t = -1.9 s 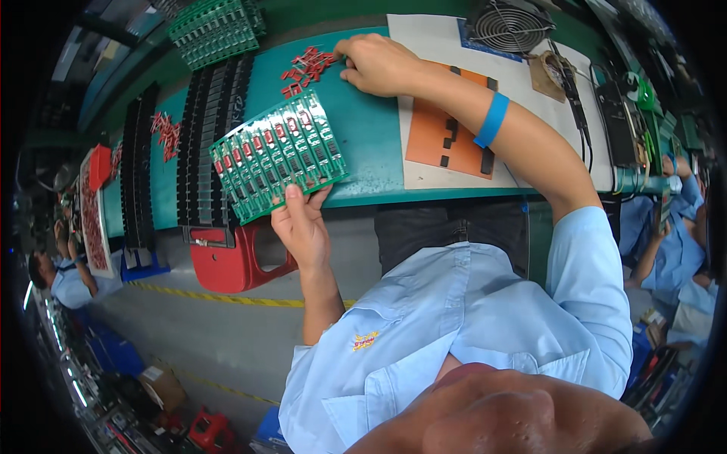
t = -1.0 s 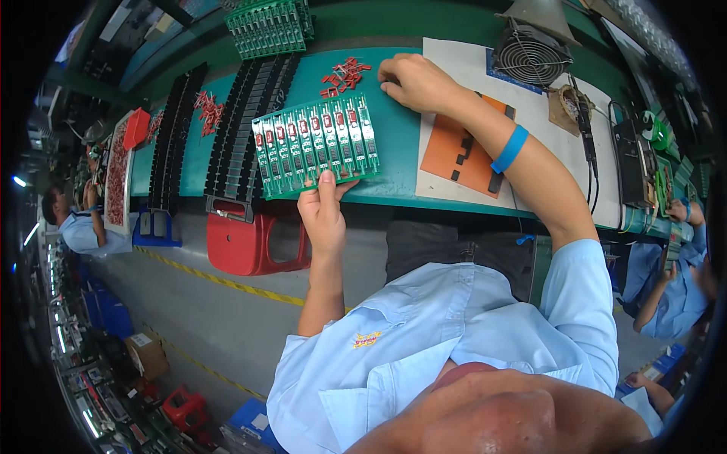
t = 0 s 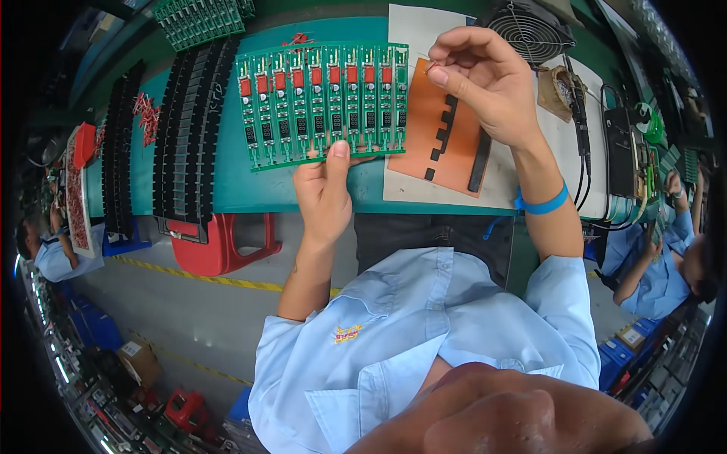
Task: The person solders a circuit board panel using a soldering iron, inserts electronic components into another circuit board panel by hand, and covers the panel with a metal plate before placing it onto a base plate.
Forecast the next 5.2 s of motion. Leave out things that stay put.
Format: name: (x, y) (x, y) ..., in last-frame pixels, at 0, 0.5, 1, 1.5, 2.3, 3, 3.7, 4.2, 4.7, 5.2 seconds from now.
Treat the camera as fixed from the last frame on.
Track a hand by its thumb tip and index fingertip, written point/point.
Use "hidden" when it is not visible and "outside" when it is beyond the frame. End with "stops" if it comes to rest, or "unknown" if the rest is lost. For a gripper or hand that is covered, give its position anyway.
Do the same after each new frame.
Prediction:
green circuit board panel: (324, 104) (325, 107) (324, 107) (328, 107) (333, 106) (339, 106) (329, 84) (392, 188) (382, 235) (302, 253)
small red capacitor: (432, 67) (416, 81) (416, 79) (415, 84) (415, 88) (404, 88) (391, 30) (362, 96) (330, 174) (230, 216)
left hand: (336, 149)/(346, 135) (338, 151)/(350, 143) (339, 154)/(350, 139) (341, 154)/(352, 146) (335, 154)/(345, 144) (339, 153)/(348, 144) (350, 142)/(366, 122) (272, 167)/(361, 111) (276, 251)/(389, 158) (218, 286)/(273, 184)
right hand: (435, 78)/(433, 45) (427, 89)/(426, 66) (426, 88)/(426, 69) (421, 88)/(424, 64) (419, 85)/(414, 57) (408, 93)/(410, 61) (418, 93)/(408, 81) (456, 98)/(426, 93) (412, 103)/(396, 97) (385, 132)/(393, 70)

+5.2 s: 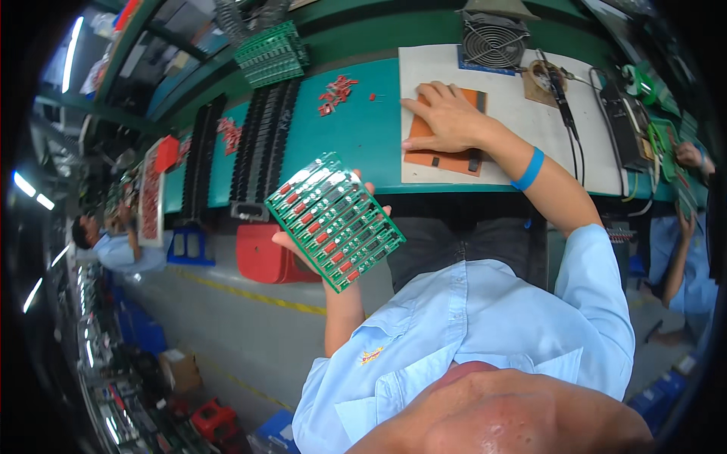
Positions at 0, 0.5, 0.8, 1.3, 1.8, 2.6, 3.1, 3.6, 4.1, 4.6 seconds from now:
green circuit board panel: (335, 222) (331, 171) (336, 177) (368, 181) (425, 171) (434, 170) (438, 176) (417, 173) (415, 174) (430, 129)
metal plate with orange padded side: (446, 132) (457, 157) (467, 165) (513, 127) (478, 160) (479, 155) (481, 162) (458, 153) (474, 148) (484, 156)
small red capacitor: (285, 188) (289, 131) (292, 141) (321, 142) (399, 113) hidden hidden hidden hidden hidden
left hand: (267, 241)/(317, 170) (261, 180)/(327, 121) (272, 186)/(332, 127) (298, 188)/(367, 125) (361, 164)/(421, 125) (392, 148)/(453, 122) (397, 161)/(458, 127) (369, 182)/(428, 127) (375, 181)/(391, 148) (441, 166)/(415, 137)
right hand: (403, 142)/(405, 97) (415, 184)/(402, 131) (445, 205)/(440, 167) (565, 164)/(556, 144) (498, 174)/(507, 133) (483, 169)/(494, 132) (486, 174)/(498, 134) (477, 178)/(493, 128) (477, 180)/(502, 128) (496, 182)/(509, 153)

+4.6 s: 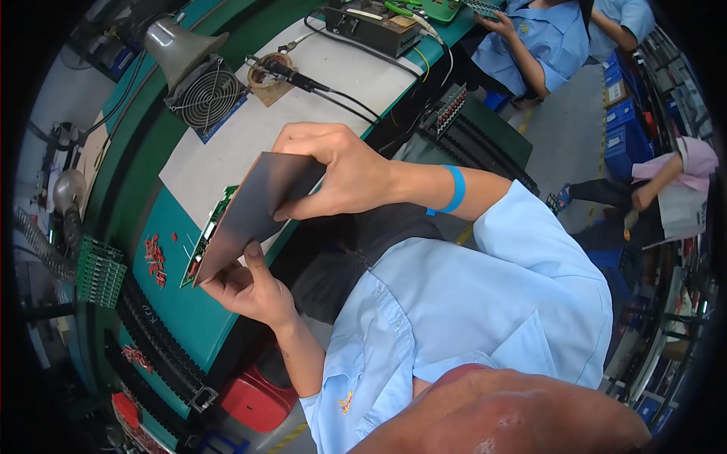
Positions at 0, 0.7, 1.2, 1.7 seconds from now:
green circuit board panel: (211, 233) (258, 197) (266, 208) (246, 183)
metal plate with orange padded side: (257, 211) (274, 212) (284, 222) (257, 210)
left hand: (253, 243)/(214, 245) (178, 201)/(214, 177) (247, 220)/(230, 192) (245, 204)/(218, 168)
right hand: (295, 208)/(277, 179) (280, 195)/(276, 189) (313, 235)/(302, 222) (278, 227)/(266, 213)

